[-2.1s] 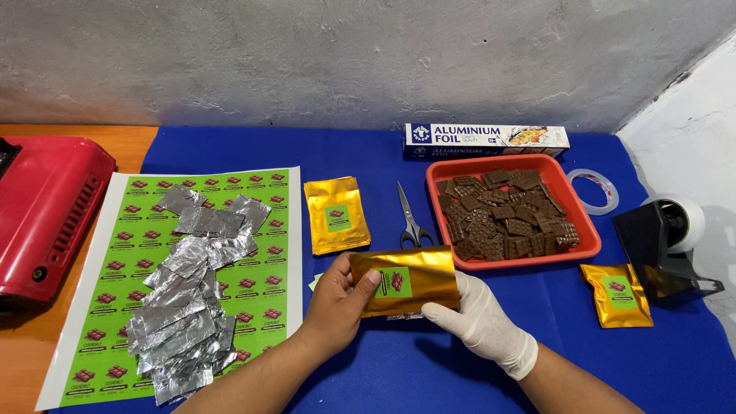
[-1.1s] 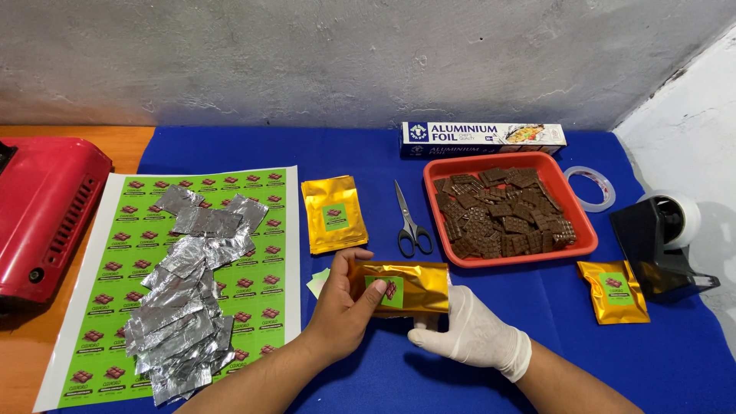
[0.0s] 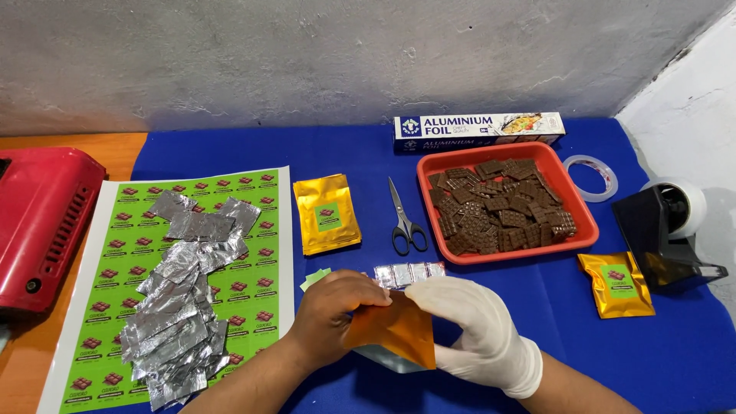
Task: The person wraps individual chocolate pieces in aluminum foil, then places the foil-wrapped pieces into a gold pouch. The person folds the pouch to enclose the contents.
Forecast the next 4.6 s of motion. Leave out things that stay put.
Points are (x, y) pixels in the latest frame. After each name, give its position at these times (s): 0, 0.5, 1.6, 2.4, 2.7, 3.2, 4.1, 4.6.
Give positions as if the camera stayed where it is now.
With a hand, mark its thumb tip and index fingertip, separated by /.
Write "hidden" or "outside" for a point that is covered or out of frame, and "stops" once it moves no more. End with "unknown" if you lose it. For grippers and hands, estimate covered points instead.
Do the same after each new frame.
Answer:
gold pouch with green label: (393, 330) (408, 326) (407, 331) (408, 329) (415, 332) (402, 272) (406, 284) (402, 284)
left hand: (388, 315)/(387, 303) (396, 321)/(392, 304) (379, 318)/(387, 305) (377, 312)/(386, 302) (377, 321)/(389, 309) (376, 294)/(366, 292) (371, 282)/(383, 285) (367, 277)/(379, 275)
right hand: (405, 341)/(419, 299) (396, 336)/(394, 301) (420, 312)/(417, 288) (417, 323)/(414, 287) (410, 361)/(412, 291) (407, 316)/(405, 299) (409, 321)/(397, 280) (409, 325)/(401, 282)

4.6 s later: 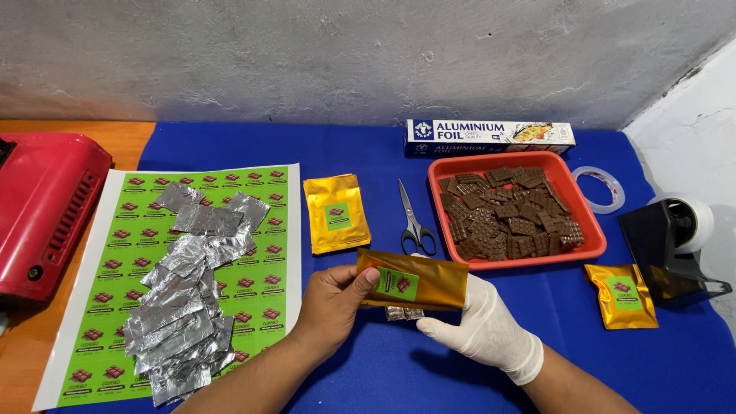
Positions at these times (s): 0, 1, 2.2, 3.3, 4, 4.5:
gold pouch with green label: (412, 282) (378, 304) (401, 285) (393, 299) (361, 282) (377, 297)
left hand: (376, 273)/(388, 272) (364, 266)/(381, 272) (376, 271)/(385, 262) (373, 289)/(382, 257) (348, 268)/(365, 253) (354, 271)/(374, 261)
right hand: (418, 323)/(411, 279) (411, 400)/(415, 361) (394, 359)/(445, 258) (413, 375)/(428, 323) (453, 273)/(443, 250) (454, 285)/(449, 256)

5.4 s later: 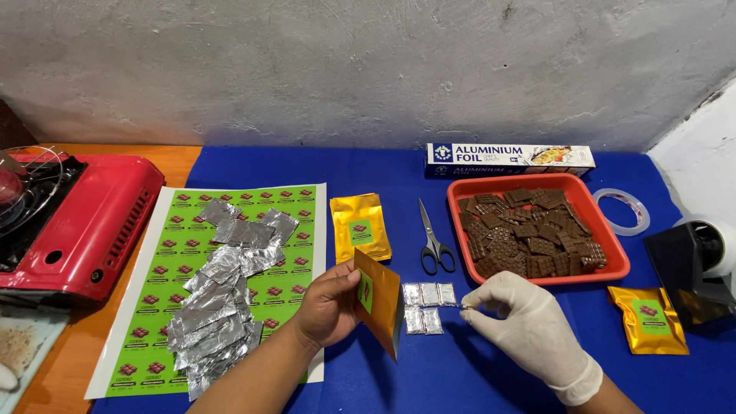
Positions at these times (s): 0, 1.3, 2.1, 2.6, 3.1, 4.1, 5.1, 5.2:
gold pouch with green label: (377, 301) (400, 286) (408, 293) (382, 323) (393, 322) (401, 307) (380, 302) (381, 302)
foil-wrapped chocolate piece: (446, 294) (446, 294) (446, 294) (446, 294) (446, 294) (446, 294) (453, 277) (453, 278)
left hand: (362, 274)/(378, 267) (373, 272)/(385, 257) (381, 276)/(394, 270) (371, 289)/(382, 292) (376, 291)/(388, 292) (380, 285)/(388, 286) (365, 273)/(375, 269) (366, 273)/(376, 272)
right hand: (465, 313)/(465, 307) (459, 310)/(472, 285) (425, 347)/(439, 304) (456, 369)/(427, 366) (428, 410)/(421, 358) (410, 379)/(447, 350) (451, 291)/(445, 275) (451, 288)/(445, 276)

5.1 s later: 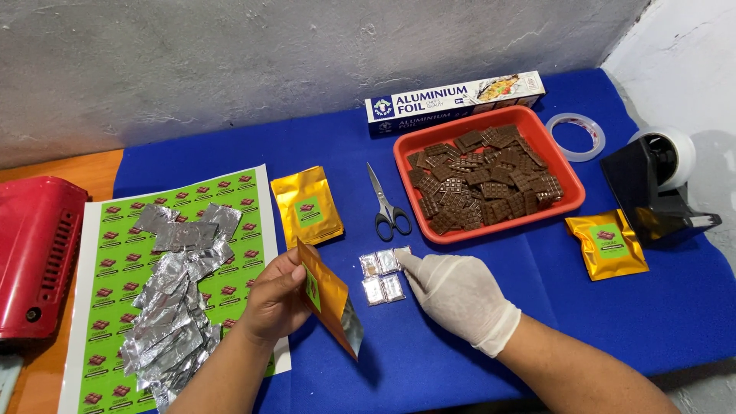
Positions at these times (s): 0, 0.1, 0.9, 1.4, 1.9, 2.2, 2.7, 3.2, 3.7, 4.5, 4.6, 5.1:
gold pouch with green label: (328, 298) (329, 297) (321, 256) (315, 266) (332, 278) (346, 281) (346, 284) (353, 283) (348, 273) (335, 280) (335, 278) (326, 275)
left hand: (305, 271)/(318, 263) (307, 271)/(319, 266) (287, 254)/(303, 235) (289, 255)/(301, 236) (300, 273)/(315, 253) (311, 279)/(323, 264) (315, 275)/(326, 274) (320, 280)/(331, 267) (329, 293)/(322, 261) (327, 294)/(319, 259) (325, 292)/(319, 261) (314, 276)/(313, 253)
right hand: (402, 271)/(395, 254) (402, 267)/(395, 255) (369, 281)/(339, 277) (371, 280)/(348, 269) (353, 294)/(335, 310) (356, 294)/(346, 295) (346, 308)/(338, 296) (356, 294)/(345, 279) (366, 279)/(354, 273) (356, 314)/(327, 275) (355, 314)/(329, 274) (363, 316)/(327, 294)

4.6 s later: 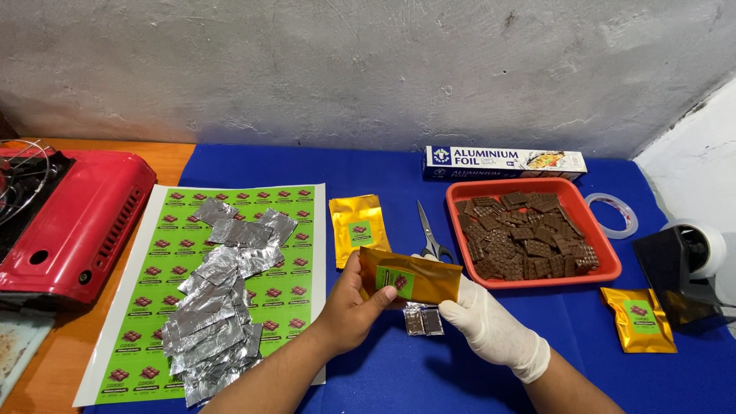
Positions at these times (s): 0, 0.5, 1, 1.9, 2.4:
gold pouch with green label: (409, 277) (401, 274) (372, 301) (369, 293) (366, 283)
left hand: (394, 289)/(389, 262) (381, 276)/(379, 257) (359, 281)/(378, 245) (359, 273)/(376, 245) (354, 269)/(370, 240)
right hand: (441, 303)/(404, 273) (452, 304)/(403, 288) (435, 330)/(431, 320) (431, 335)/(424, 315) (433, 336)/(435, 330)

